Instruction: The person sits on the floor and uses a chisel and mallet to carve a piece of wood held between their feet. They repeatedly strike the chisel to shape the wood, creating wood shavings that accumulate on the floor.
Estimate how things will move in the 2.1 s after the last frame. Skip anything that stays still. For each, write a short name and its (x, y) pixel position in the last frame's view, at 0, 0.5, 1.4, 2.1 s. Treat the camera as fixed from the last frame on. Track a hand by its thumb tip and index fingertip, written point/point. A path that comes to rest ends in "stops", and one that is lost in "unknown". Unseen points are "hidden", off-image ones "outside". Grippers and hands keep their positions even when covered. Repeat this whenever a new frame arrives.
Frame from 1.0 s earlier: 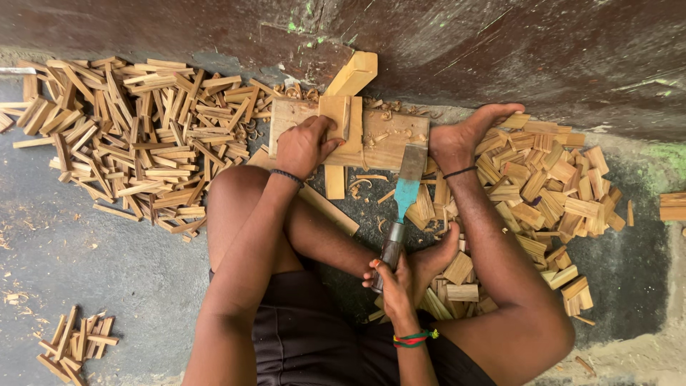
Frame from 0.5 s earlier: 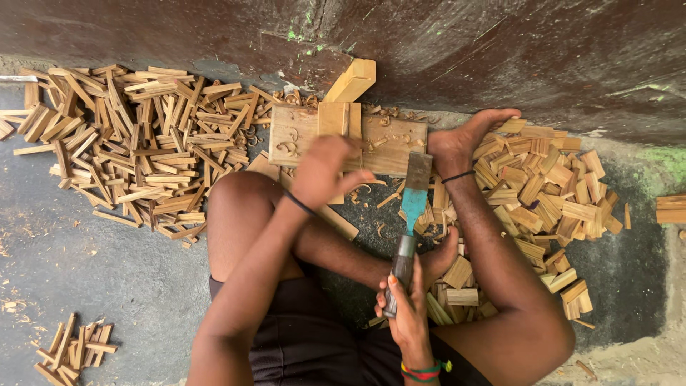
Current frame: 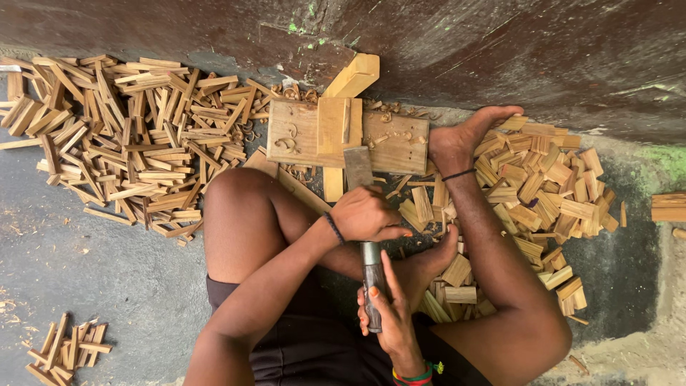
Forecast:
left hand: (409, 235)/(385, 225) (407, 229)/(388, 221) (404, 224)/(384, 217) (403, 213)/(382, 211)
right hand: (373, 287)/(387, 252) (380, 281)/(385, 251) (385, 276)/(383, 249) (383, 272)/(385, 246)

